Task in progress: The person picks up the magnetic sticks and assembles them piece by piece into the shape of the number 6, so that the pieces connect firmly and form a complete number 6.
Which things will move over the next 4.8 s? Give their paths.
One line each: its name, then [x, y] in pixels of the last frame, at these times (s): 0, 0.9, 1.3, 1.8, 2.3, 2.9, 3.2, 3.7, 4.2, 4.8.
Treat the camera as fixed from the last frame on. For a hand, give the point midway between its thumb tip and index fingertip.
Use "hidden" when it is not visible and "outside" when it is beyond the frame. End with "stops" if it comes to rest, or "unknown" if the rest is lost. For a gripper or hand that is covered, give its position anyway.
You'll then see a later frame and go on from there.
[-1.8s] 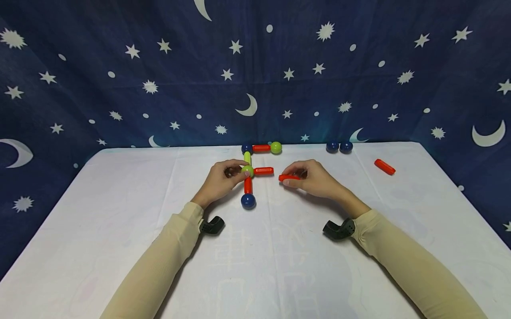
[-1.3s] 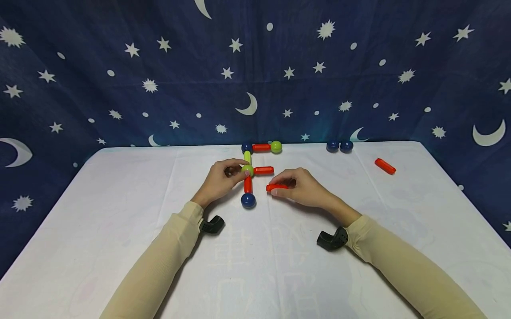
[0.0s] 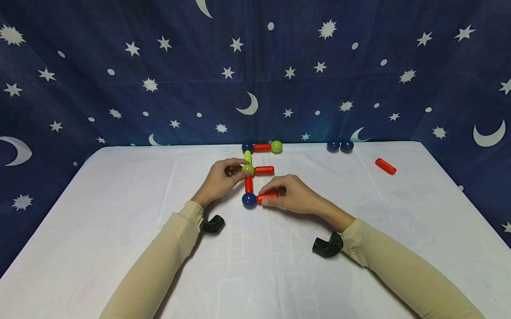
right hand: [262, 201] [262, 200] [270, 189] [291, 166] [320, 145] [347, 134] [350, 135] [349, 142] [350, 142] [344, 135]

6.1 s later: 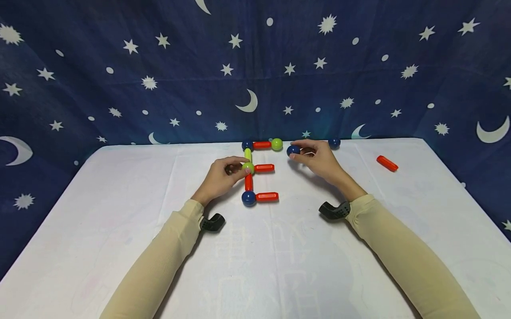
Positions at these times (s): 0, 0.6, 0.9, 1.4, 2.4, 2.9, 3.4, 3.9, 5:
blue magnetic ball: [294, 152] [284, 165] stops
right hand: [293, 150] [283, 163] [281, 164] [280, 165] [280, 166] [280, 166] [292, 158] [340, 149] [380, 151]

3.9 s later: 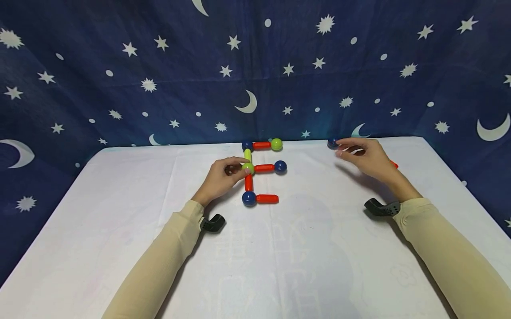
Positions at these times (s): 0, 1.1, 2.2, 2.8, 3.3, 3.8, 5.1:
red magnetic stick: [394, 165] [394, 165] [386, 160] [377, 156] [366, 157] [347, 162] [293, 178]
right hand: [339, 148] [380, 150] [382, 158] [373, 150] [363, 150] [344, 160] [289, 175]

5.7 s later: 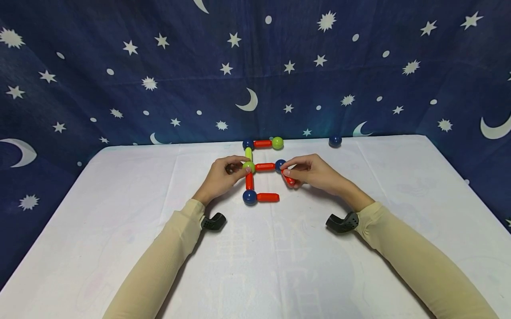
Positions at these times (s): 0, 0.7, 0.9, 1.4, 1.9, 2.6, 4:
right hand: [285, 173] [283, 173] [283, 173] [282, 175] [284, 173] [303, 155] [341, 137]

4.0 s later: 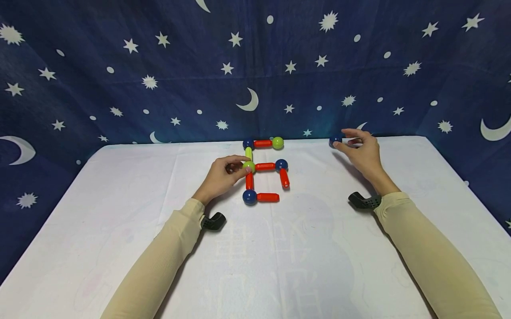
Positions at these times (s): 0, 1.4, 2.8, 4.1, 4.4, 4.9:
blue magnetic ball: [335, 142] [333, 146] [333, 147] [311, 161] [302, 173] [294, 190]
right hand: [342, 137] [337, 143] [333, 144] [310, 161] [303, 174] [294, 193]

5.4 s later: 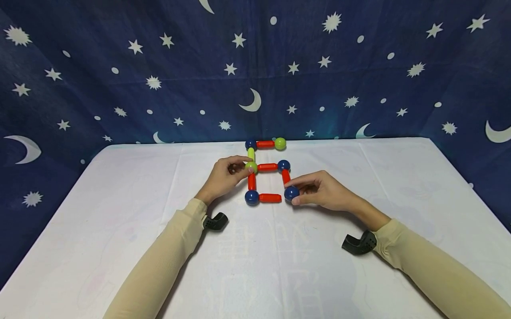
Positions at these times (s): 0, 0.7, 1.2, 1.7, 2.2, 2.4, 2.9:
left hand: [254, 167] [254, 167] [254, 167] [254, 166] [254, 187] [256, 199] [255, 199]

